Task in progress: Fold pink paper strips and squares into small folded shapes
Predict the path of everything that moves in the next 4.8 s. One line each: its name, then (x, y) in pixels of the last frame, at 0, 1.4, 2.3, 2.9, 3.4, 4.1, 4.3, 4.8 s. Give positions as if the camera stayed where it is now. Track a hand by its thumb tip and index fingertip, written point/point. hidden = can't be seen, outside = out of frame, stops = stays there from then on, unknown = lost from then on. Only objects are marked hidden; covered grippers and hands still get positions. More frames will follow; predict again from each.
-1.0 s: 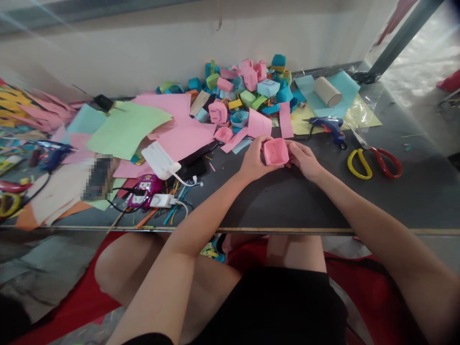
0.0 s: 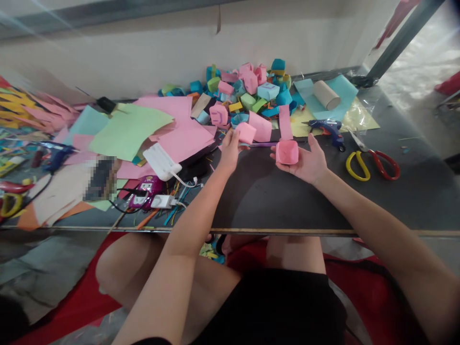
small pink paper cup: hidden (272, 146) (272, 150) (274, 152) (275, 148) (274, 151) (276, 151) (285, 147)
right hand: (308, 129)/(281, 141) (279, 144)/(275, 141) (282, 148)/(270, 143) (278, 143)/(273, 139) (291, 141)/(275, 130) (285, 149)/(270, 133) (292, 138)/(275, 133) (297, 130)/(276, 134)

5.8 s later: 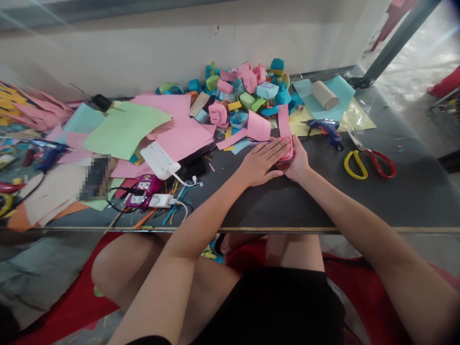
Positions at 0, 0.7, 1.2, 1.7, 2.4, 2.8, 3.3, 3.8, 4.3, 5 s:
small pink paper cup: (285, 147) (282, 146) (284, 146) (284, 146) (284, 146) (283, 146) (284, 147) (285, 147) (284, 147) (276, 152)
left hand: (285, 173)/(290, 146) (282, 166)/(280, 144) (281, 170)/(284, 149) (278, 170)/(286, 147) (279, 169)/(285, 145) (279, 169)/(286, 145) (280, 170)/(287, 144) (280, 169)/(286, 143) (279, 169)/(285, 143) (279, 163)/(276, 142)

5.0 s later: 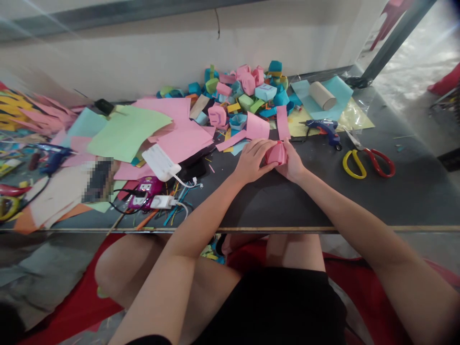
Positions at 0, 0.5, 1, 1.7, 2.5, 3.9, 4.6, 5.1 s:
small pink paper cup: (275, 152) (274, 153) (275, 153) (271, 152) (246, 141) (243, 139) (243, 139) (251, 143)
left hand: (278, 164)/(275, 143) (278, 165)/(276, 144) (277, 163)/(275, 146) (274, 162)/(271, 144) (237, 129)/(253, 133) (234, 129)/(253, 131) (230, 131)/(248, 130) (240, 129)/(259, 136)
right hand: (285, 132)/(269, 142) (284, 132)/(265, 143) (285, 132)/(266, 143) (286, 132)/(268, 144) (295, 127)/(271, 139) (294, 128)/(270, 138) (286, 131)/(273, 139) (288, 141)/(295, 134)

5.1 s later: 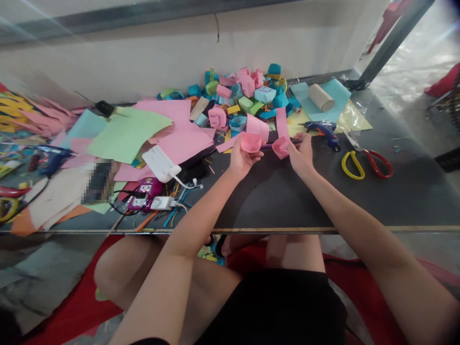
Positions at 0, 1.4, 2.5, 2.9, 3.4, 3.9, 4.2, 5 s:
small pink paper cup: (251, 144) (269, 158) (270, 161) (270, 161) (269, 161) (246, 138) (243, 137) (234, 142)
left hand: (240, 131)/(258, 137) (273, 150)/(271, 162) (276, 154)/(271, 165) (277, 154)/(271, 165) (275, 159)/(272, 161) (240, 136)/(245, 135) (225, 132)/(241, 130) (219, 127)/(233, 131)
right hand: (287, 143)/(294, 135) (273, 151)/(272, 155) (275, 151)/(268, 154) (275, 152)/(268, 154) (271, 150)/(269, 154) (289, 140)/(306, 114) (293, 137)/(318, 113) (288, 142)/(294, 127)

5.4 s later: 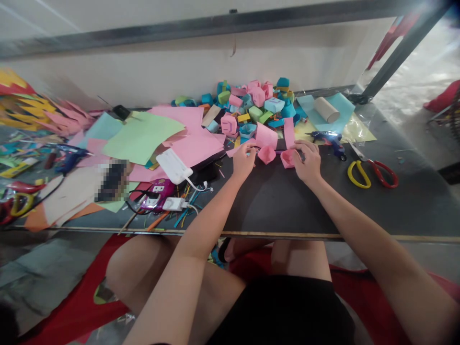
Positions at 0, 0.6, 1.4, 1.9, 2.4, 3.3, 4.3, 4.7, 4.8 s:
pink paper sheet: (198, 148) (198, 148) (211, 140) (214, 140) (268, 138) (277, 149) (274, 188) (282, 177) (283, 175)
left hand: (256, 146)/(255, 146) (231, 141)/(231, 135) (205, 132)/(211, 124) (215, 143)/(214, 145) unknown
right hand: (294, 152)/(290, 150) (292, 153)/(287, 154) (292, 154)/(286, 154) (291, 154)/(286, 155) (287, 159)/(284, 147) (287, 155)/(297, 161) (276, 176)/(273, 181) (274, 167)/(276, 170) (276, 162)/(279, 167)

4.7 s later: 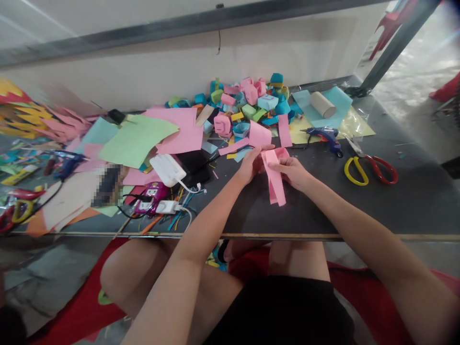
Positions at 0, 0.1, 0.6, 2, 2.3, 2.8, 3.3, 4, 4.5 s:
pink paper sheet: (274, 176) (275, 174) (276, 174) (267, 163) (264, 161) (262, 161) (274, 162) (266, 177) (273, 169)
left hand: (265, 145)/(271, 154) (272, 150)/(269, 159) (278, 153)/(269, 163) (262, 143)/(255, 154) (256, 140)/(250, 151) (250, 143)/(246, 138) (274, 173)/(272, 153) (243, 147)/(240, 149) (272, 177)/(272, 168)
right hand: (266, 167)/(269, 169) (268, 161)/(274, 166) (268, 162)/(279, 167) unknown

